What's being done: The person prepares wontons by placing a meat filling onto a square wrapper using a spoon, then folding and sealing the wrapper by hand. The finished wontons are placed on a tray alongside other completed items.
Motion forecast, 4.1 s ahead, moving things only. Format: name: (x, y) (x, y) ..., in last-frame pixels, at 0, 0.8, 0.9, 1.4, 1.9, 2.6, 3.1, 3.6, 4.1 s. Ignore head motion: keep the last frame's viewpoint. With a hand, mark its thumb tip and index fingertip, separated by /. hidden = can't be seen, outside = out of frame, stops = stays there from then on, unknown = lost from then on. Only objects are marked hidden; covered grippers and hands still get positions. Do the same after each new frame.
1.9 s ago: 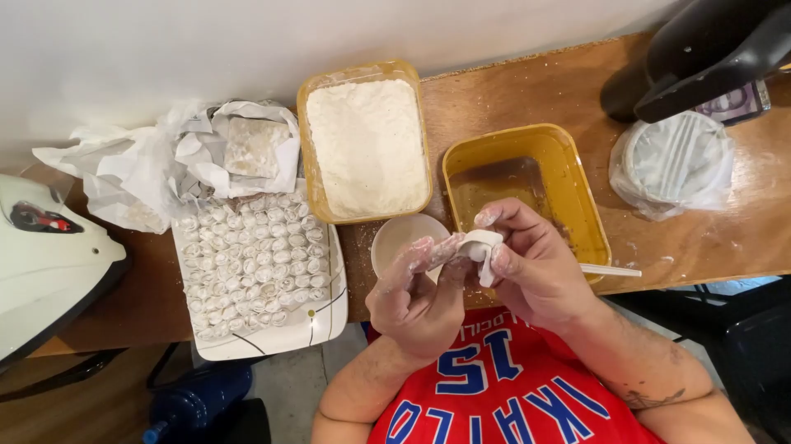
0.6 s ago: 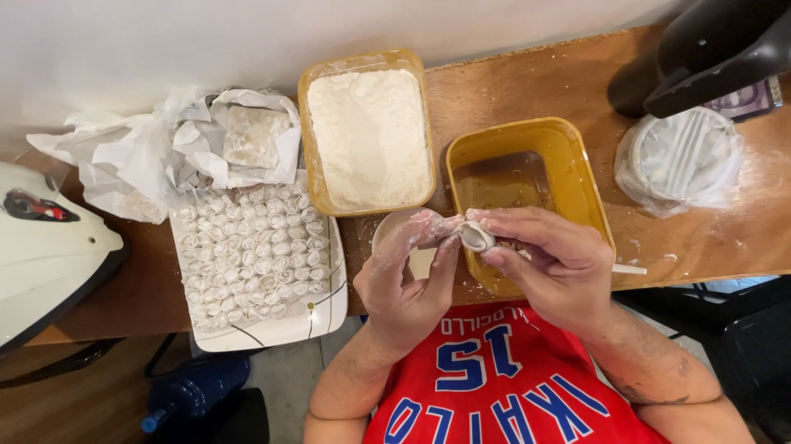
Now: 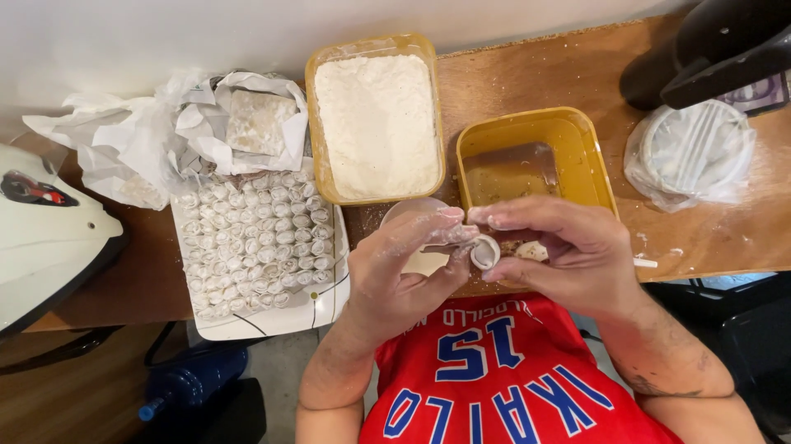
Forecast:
folded wonton: (483, 252) (475, 236) (473, 238) (453, 248) (414, 261) (309, 255) (382, 275) (407, 298) (416, 307)
left hand: (468, 256)/(452, 219) (448, 250)/(416, 199) (443, 248)/(415, 202) (461, 284)/(419, 236) (426, 273)/(399, 227) (319, 273)/(289, 251) (394, 297)/(375, 261) (415, 314)/(411, 276) (415, 331)/(418, 288)
right hand: (491, 281)/(494, 221) (468, 258)/(476, 199) (463, 260)/(468, 199) (448, 246)/(443, 235) (419, 260)/(413, 248) (367, 296)/(371, 272) (448, 370)/(441, 328) (458, 377)/(442, 342) (451, 355)/(454, 333)

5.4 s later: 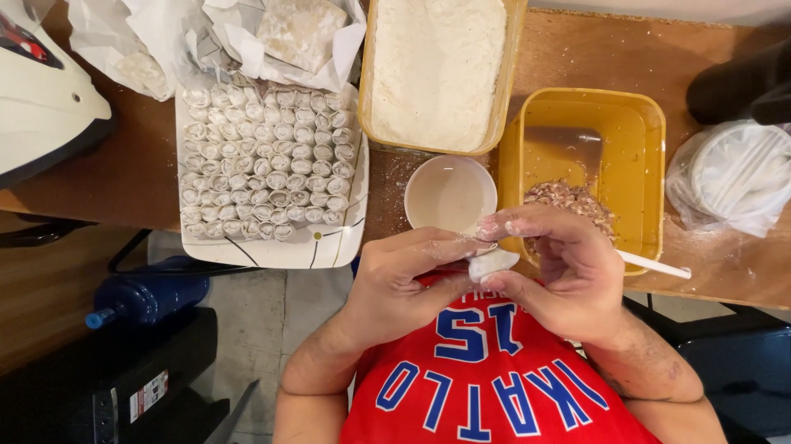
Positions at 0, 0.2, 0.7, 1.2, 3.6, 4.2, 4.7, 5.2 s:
folded wonton: (491, 263) (491, 260) (475, 250) (476, 242) hidden hidden hidden hidden
left hand: (481, 279)/(484, 245) (477, 272)/(475, 244) (469, 271)/(477, 242) (466, 270)/(460, 189) (319, 50)/(314, 47) (314, 35)/(330, 15) (332, 44)/(336, 38) (358, 83)/(368, 81)
right hand: (491, 285)/(520, 232) (494, 278)/(520, 242) (485, 283)/(488, 269) (474, 255)/(490, 213) (758, 239)/(757, 225) outside/(775, 250) outside/(769, 260) (786, 225)/(762, 252)

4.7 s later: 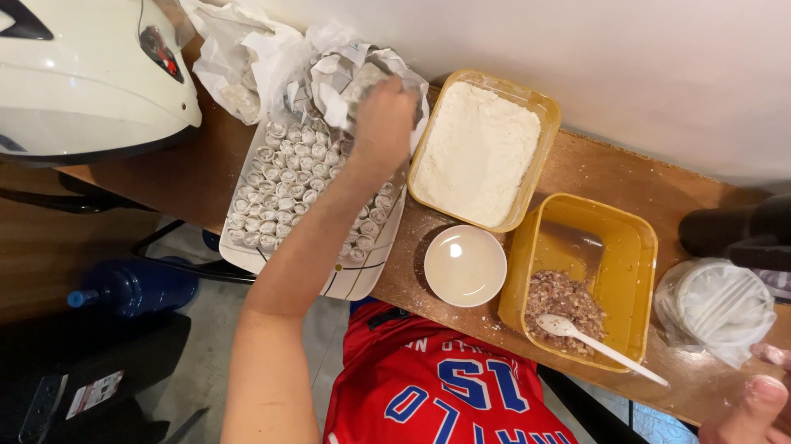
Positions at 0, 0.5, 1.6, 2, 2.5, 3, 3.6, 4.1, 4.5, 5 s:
square wonton wrapper: hidden hidden hidden hidden (354, 49) (376, 58) (638, 284) (601, 290) (555, 259) (620, 317)
white plastic spoon: (601, 347) (601, 347) (601, 347) (601, 347) (601, 347) (601, 347) (601, 347) (603, 340) (605, 335) (693, 380)
left hand: (403, 114)/(408, 111) (415, 147)/(423, 147) (409, 111)/(395, 108) (385, 99)/(390, 94) (362, 89)/(373, 77) (372, 71)/(381, 58) (632, 265)/(657, 232) (571, 289)/(597, 265) (543, 242)/(554, 213) (594, 310)/(596, 262)
right hand: (772, 365)/(736, 374) (755, 351)/(735, 373) (746, 350)/(746, 344) (749, 354)/(780, 338) (746, 345)/(753, 338) (744, 347)/(773, 335) (651, 295)/(652, 296) (643, 286)/(658, 268) (614, 338)/(619, 329) (675, 307)/(667, 299)

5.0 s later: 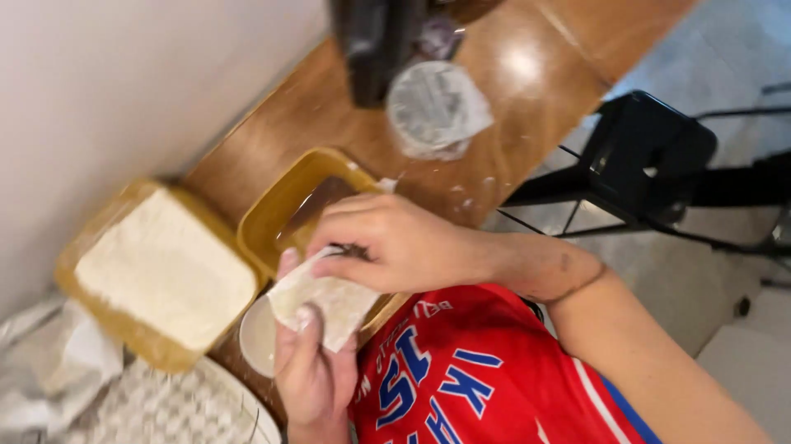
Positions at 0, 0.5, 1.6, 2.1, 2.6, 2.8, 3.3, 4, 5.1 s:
square wonton wrapper: (324, 297) (309, 317) (359, 283) (322, 298) (300, 286) (297, 285) (293, 304) (288, 306) (291, 311)
white plastic spoon: (434, 242) (506, 224) (506, 224) (506, 224) (446, 243) (427, 249) (389, 261) (366, 251) (363, 282)
left hand: (310, 312)/(291, 254) (276, 332)/(279, 271) (320, 299)/(262, 283) (304, 289)/(296, 253) (266, 304)/(267, 245) (265, 304)/(263, 247) (257, 327)/(251, 272) (259, 336)/(258, 279) (273, 340)/(264, 290)
right hand: (312, 270)/(312, 260) (329, 286)/(310, 271) (366, 268)/(376, 267) (332, 261)/(328, 242) (410, 248)/(411, 257) (416, 247)/(418, 259) (411, 245)/(414, 257) (392, 249)/(395, 253) (380, 270)/(389, 274)

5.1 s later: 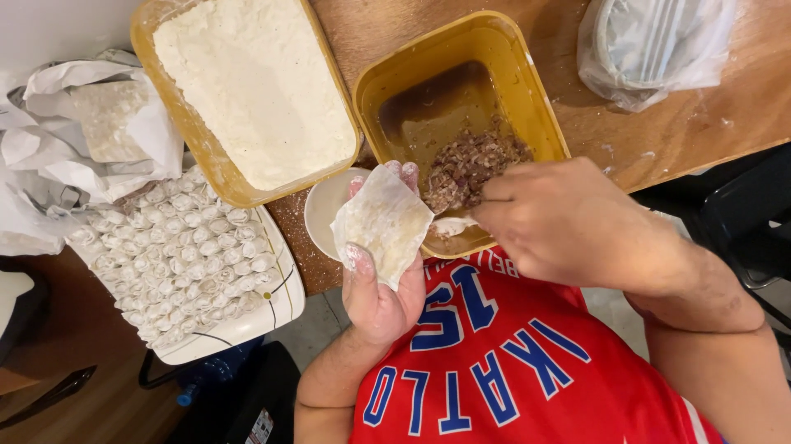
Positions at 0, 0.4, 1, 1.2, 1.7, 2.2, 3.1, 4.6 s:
square wonton wrapper: (382, 226) (383, 225) (367, 220) (367, 217) (356, 209) (357, 214) (354, 212) (320, 219)
white plastic spoon: (467, 223) (456, 218) (497, 217) (481, 234) (409, 263) (394, 282) (402, 271) (479, 228)
left hand: (359, 253)/(354, 188) (359, 253)/(358, 182) (337, 245)/(342, 179) (317, 239)/(346, 164) (290, 228)/(334, 159) (290, 235)/(342, 165) (284, 235)/(336, 158) (248, 248)/(291, 147)
right hand: (502, 221)/(506, 228) (493, 220)/(495, 226) (528, 220)/(504, 201) (526, 229)/(499, 214) (484, 245)/(440, 244) (478, 288)/(441, 262) (484, 270)/(440, 259) (505, 226)/(502, 205)

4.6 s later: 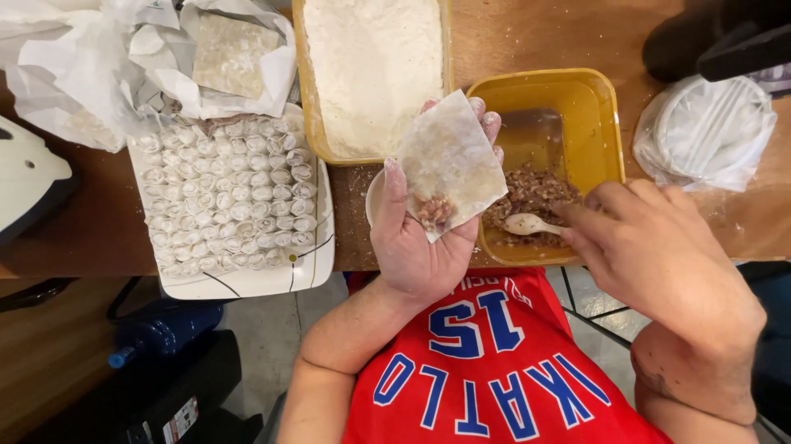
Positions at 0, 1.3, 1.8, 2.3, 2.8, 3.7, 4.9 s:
square wonton wrapper: (447, 165) (451, 191) (455, 171) (436, 190) (428, 191) (419, 198) (411, 211)
white plastic spoon: (551, 228) (613, 252) stops
left hand: (392, 164)/(437, 103) (440, 209)/(473, 155) (426, 186)/(478, 165) (358, 194)/(428, 108) (351, 207)/(428, 111) (337, 201)/(438, 112) (323, 244)/(421, 119)
right hand: (569, 236)/(569, 218) (468, 205)/(478, 205) (455, 215)/(453, 202) (454, 235)/(444, 221) (454, 226)/(439, 213) (452, 217)/(434, 210) (445, 211)/(433, 211)

